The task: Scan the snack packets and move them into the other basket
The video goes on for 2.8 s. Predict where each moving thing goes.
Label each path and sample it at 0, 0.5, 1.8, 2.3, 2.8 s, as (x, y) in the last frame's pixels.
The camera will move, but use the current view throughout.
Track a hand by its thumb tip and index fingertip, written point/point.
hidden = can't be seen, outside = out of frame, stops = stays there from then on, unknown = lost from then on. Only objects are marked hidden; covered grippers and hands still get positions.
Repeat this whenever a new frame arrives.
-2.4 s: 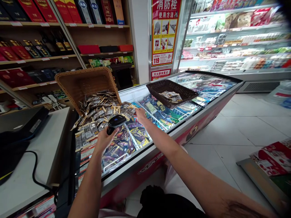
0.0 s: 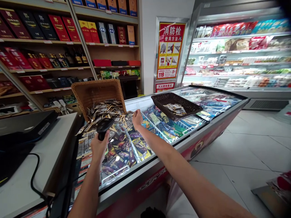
black handheld barcode scanner: (104, 127) (107, 127) (115, 129) (110, 127) (113, 128)
small snack packet: (131, 113) hidden (173, 100) hidden hidden
small snack packet: hidden hidden hidden (133, 121) (138, 116)
left hand: (109, 131)/(106, 137) (111, 132)/(108, 137) (118, 135)/(113, 140) (114, 133)/(110, 138) (116, 134)/(113, 138)

